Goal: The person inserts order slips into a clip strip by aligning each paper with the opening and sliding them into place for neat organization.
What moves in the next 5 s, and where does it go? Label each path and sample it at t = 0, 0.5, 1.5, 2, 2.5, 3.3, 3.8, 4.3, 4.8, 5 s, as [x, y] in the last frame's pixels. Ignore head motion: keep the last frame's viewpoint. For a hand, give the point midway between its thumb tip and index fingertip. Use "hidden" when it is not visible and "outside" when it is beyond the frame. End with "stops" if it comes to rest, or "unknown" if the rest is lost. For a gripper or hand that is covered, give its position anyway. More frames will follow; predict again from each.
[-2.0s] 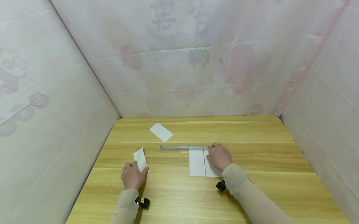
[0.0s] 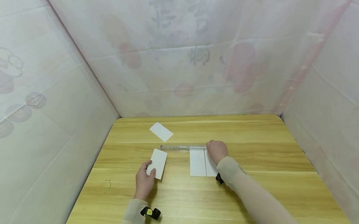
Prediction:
white paper order slip: [157, 164] [160, 164] [163, 161] [164, 161] [164, 161] [165, 160] stops
left hand: [157, 166] [159, 167] [161, 165] [162, 165] [162, 165] [164, 166] [165, 165] stops

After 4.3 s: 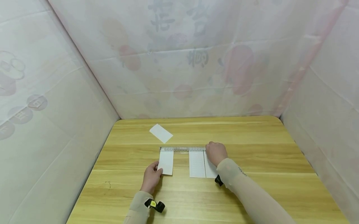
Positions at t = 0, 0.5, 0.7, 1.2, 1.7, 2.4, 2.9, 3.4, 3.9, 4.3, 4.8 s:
white paper order slip: [165, 161] [167, 161] [166, 162] [166, 161] [168, 161] [170, 161] [171, 161] [171, 160] [172, 161] stops
left hand: [165, 166] [165, 166] [165, 164] [165, 161] [167, 161] [169, 161] [170, 161] [169, 161] [170, 160] stops

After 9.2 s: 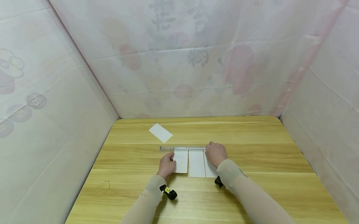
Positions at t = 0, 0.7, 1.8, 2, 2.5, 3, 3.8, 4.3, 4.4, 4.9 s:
left hand: [179, 158] [179, 158] [187, 161] [189, 168] [188, 168] [188, 168] [188, 167] [184, 159] [181, 154] [171, 141]

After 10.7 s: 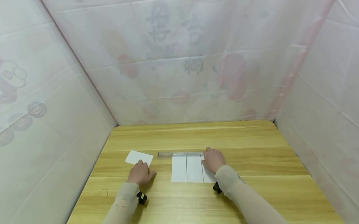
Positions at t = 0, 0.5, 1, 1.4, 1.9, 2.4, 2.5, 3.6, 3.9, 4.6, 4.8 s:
white paper order slip: [139, 159] [139, 161] [138, 162] [136, 165] stops
left hand: [155, 173] [153, 176] [150, 177] [145, 178] [138, 174] [138, 175] [138, 175] [136, 174] [137, 175] [139, 175] [139, 173]
right hand: [210, 160] [210, 161] [210, 161] [210, 161] [210, 161] [211, 159] [211, 157] [215, 154] stops

